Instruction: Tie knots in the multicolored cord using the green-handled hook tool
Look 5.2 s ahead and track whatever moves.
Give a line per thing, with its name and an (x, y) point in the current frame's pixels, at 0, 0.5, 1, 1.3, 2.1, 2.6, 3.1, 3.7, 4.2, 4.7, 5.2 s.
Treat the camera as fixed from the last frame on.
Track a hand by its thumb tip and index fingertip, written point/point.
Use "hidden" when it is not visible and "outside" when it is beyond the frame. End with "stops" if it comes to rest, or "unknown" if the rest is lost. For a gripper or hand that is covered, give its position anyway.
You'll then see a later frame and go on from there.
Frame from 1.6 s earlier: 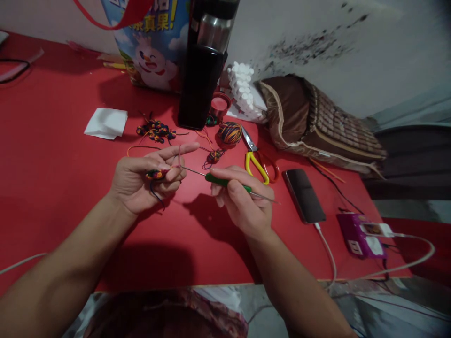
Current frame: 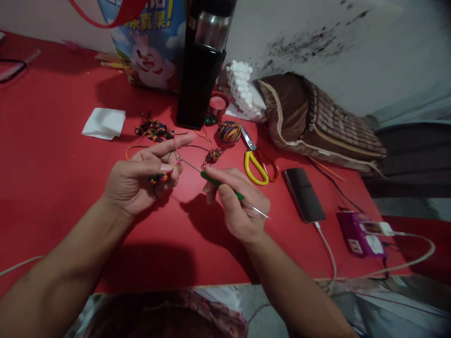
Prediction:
green-handled hook tool: (222, 186) (230, 186) (224, 184) (229, 182) (227, 180) (237, 173) (225, 184) (233, 178) (227, 174) (226, 182) (232, 180)
multicolored knotted cord piece: (161, 177) (149, 174) (192, 196) (196, 198) (193, 203) (190, 181) (195, 188) (202, 179) (201, 179) (195, 184) (197, 175)
left hand: (174, 169)/(190, 141) (165, 169)/(192, 148) (206, 190)/(214, 161) (211, 197)/(216, 161) (208, 201)/(215, 161) (202, 182)/(205, 154) (202, 194)/(210, 160) (206, 190)/(206, 152) (203, 184)/(204, 153) (204, 183)/(205, 154) (204, 187)/(204, 153)
right hand: (219, 188)/(204, 168) (228, 187)/(214, 172) (210, 183)/(206, 176) (216, 178)/(218, 175) (215, 178)/(212, 171) (227, 169)/(225, 165) (201, 181)/(205, 178) (210, 171)/(218, 171) (208, 167)/(217, 169) (203, 175)/(210, 176) (210, 173)/(217, 174)

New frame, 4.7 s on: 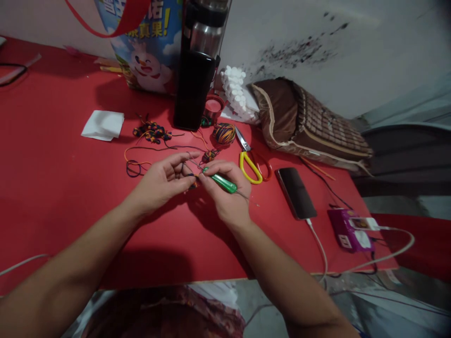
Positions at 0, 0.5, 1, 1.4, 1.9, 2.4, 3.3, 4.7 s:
multicolored knotted cord piece: (192, 182) (194, 174) (193, 174) (195, 174) (196, 171) (193, 173) (197, 184) (198, 194)
left hand: (201, 181)/(202, 154) (200, 186)/(200, 153) (197, 185)/(197, 151) (196, 185)/(198, 153) (197, 175)/(196, 153) (197, 178)/(196, 153) (200, 183)/(200, 156) (179, 155)/(192, 154)

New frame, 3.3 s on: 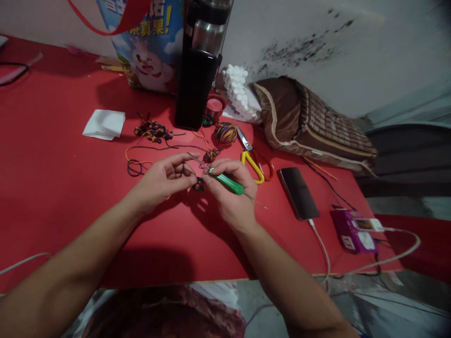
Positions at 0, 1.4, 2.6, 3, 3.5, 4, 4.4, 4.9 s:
green-handled hook tool: (226, 181) (222, 182) (238, 172) (242, 171) (230, 180) (222, 184) (231, 181) (227, 183)
multicolored knotted cord piece: (199, 184) (199, 194) (217, 180) (221, 179) (208, 193) (203, 198) (204, 183) (199, 177)
left hand: (202, 183)/(202, 156) (180, 155)/(193, 154) (187, 158)/(189, 154) (196, 172)/(187, 194) (196, 158)/(204, 156) (185, 160)/(189, 168) (190, 158)/(198, 157) (210, 181)/(204, 151)
right hand: (204, 176)/(212, 175) (198, 183)/(210, 176) (217, 166)/(230, 164) (220, 165)/(234, 163) (207, 178)/(220, 175) (195, 184)/(207, 182) (208, 172)/(217, 172) (206, 174)/(213, 173)

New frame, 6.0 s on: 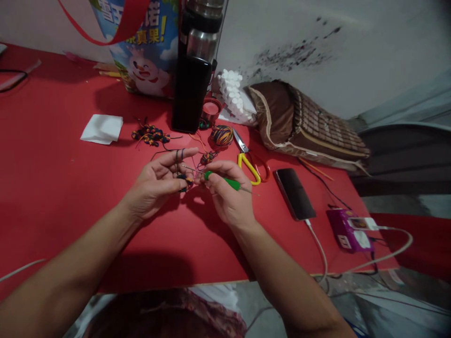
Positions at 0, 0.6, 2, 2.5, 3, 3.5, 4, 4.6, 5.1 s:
multicolored knotted cord piece: (185, 181) (192, 184) (195, 179) (195, 176) (191, 175) (187, 175) (186, 174) (187, 176) (189, 178)
left hand: (195, 182)/(197, 150) (198, 185)/(197, 149) (199, 182)/(198, 151) (198, 177)/(194, 152) (197, 175)/(192, 151) (195, 174)/(190, 151) (192, 174)/(188, 151) (194, 176)/(191, 151) (197, 180)/(195, 157)

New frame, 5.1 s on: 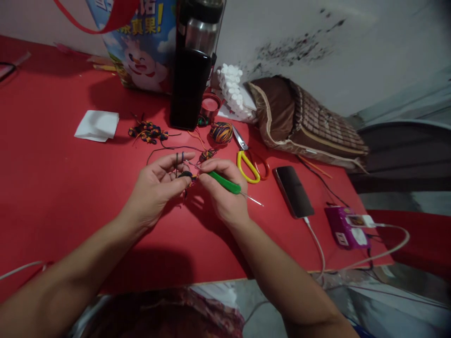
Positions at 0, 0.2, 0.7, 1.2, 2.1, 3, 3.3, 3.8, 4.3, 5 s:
green-handled hook tool: (223, 181) (220, 182) (222, 180) (221, 179) (229, 183) (225, 186) (222, 188) (215, 202) (211, 200) (210, 196)
multicolored knotted cord piece: (187, 177) (188, 176) (191, 176) (190, 174) (187, 174) (184, 172) (183, 171) (181, 171) (180, 171) (183, 172)
left hand: (195, 178)/(194, 154) (198, 178)/(194, 157) (199, 178)/(197, 161) (198, 175)/(192, 155) (196, 175)/(189, 154) (193, 171)/(184, 151) (190, 173)/(182, 152) (186, 170)/(179, 153) (185, 170)/(177, 151) (190, 170)/(180, 151)
right hand: (199, 174)/(204, 170) (195, 175)/(201, 172) (197, 174)/(201, 170) (196, 174)/(201, 169) (218, 168)/(210, 178) (215, 170)/(205, 177) (212, 171)/(201, 178) (201, 185)/(190, 187) (195, 185)/(186, 185) (192, 187)/(188, 176)

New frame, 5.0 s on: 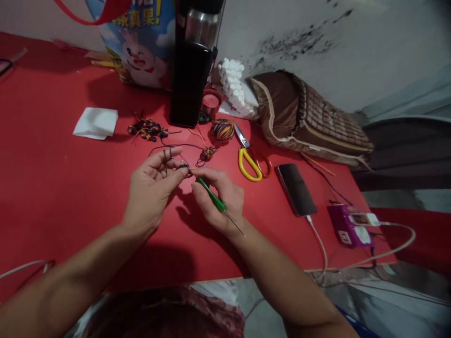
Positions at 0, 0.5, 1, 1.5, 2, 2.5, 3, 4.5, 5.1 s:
green-handled hook tool: (211, 194) (200, 200) (213, 197) (226, 187) (228, 184) (225, 187) (228, 181) (231, 185) (235, 186)
multicolored knotted cord piece: (184, 170) (184, 170) (182, 168) (182, 170) (185, 172) (184, 171) (187, 177) (201, 178) (203, 175)
left hand: (191, 168)/(181, 149) (190, 167)/(180, 146) (188, 170)/(187, 142) (188, 169)/(186, 145) (190, 167)/(187, 147) (187, 169)/(186, 147) (196, 174)/(189, 160) (180, 144)/(190, 148) (183, 150)/(192, 160)
right hand: (193, 185)/(188, 175) (177, 187)/(175, 173) (195, 186)/(186, 174) (208, 176)/(199, 174) (211, 173)/(202, 173) (207, 175)/(199, 177) (215, 171)/(205, 175) (208, 174)/(203, 170) (211, 172)/(207, 167)

